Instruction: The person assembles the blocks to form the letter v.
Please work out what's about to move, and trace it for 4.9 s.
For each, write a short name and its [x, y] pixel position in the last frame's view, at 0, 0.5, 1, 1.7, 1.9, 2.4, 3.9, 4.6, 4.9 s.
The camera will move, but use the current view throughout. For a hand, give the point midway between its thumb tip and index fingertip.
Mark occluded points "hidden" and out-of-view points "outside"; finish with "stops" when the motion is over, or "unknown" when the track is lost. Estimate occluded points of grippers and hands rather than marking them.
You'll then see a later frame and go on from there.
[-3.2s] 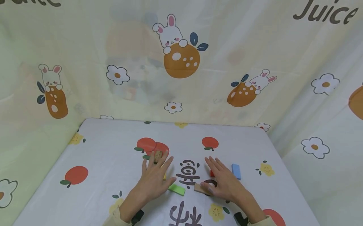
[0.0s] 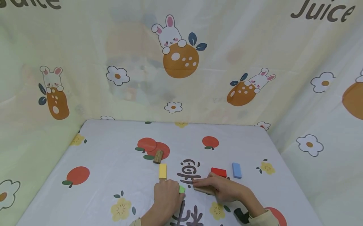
green block: [182, 190] [181, 190] [181, 190] [179, 180] [178, 178] [178, 177] [183, 179] stops
light tan wooden block: [202, 190] [202, 191] [202, 191] [201, 186] [201, 184] [199, 179] [196, 179] stops
left hand: [184, 193] [184, 192] [183, 192] [184, 179] [183, 177] [184, 176] [189, 178] stops
right hand: [206, 187] [205, 187] [206, 188] [205, 184] [205, 183] [204, 179] [201, 179] stops

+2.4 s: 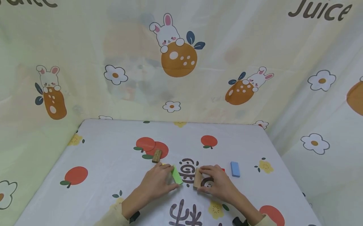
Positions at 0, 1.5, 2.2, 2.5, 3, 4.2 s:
left hand: [182, 175] [188, 177] [188, 177] [188, 177] [188, 178] [191, 176]

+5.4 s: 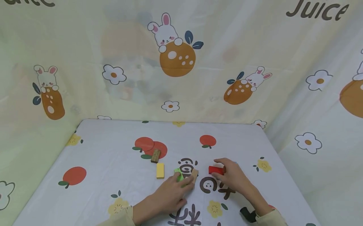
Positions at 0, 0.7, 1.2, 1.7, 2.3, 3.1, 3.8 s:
blue block: hidden [234, 168] [234, 168] [234, 168] [234, 168] [233, 166] [228, 161]
right hand: [219, 166] [232, 167] [237, 167] [237, 168] [238, 167] [238, 165] [234, 162]

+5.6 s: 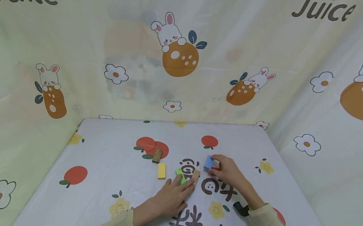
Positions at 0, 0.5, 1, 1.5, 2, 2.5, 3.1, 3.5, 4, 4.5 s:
blue block: [209, 163] [205, 164] [201, 164] stops
right hand: [215, 162] [211, 163] [208, 163] [206, 164] [206, 164] [206, 164] [206, 164] [206, 164] [206, 164] [211, 163]

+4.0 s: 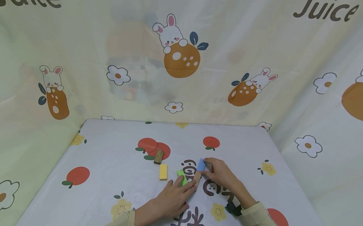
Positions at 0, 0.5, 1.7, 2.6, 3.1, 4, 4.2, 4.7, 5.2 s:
red block: [216, 170] [216, 170] [220, 173] [219, 172] [219, 172] [218, 164] [217, 163] [215, 160] [214, 158]
right hand: [208, 165] [213, 164] [226, 173] [223, 173] [224, 172] [222, 163] [221, 162] [219, 159] [218, 156]

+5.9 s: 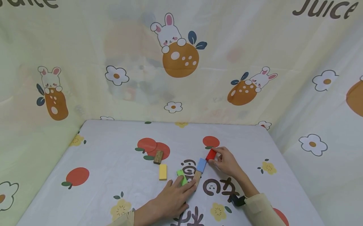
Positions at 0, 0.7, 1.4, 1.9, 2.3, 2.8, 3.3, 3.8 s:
right hand: [216, 154] [213, 151] [211, 152] [211, 152] [211, 152] [210, 153] [210, 152] [207, 161]

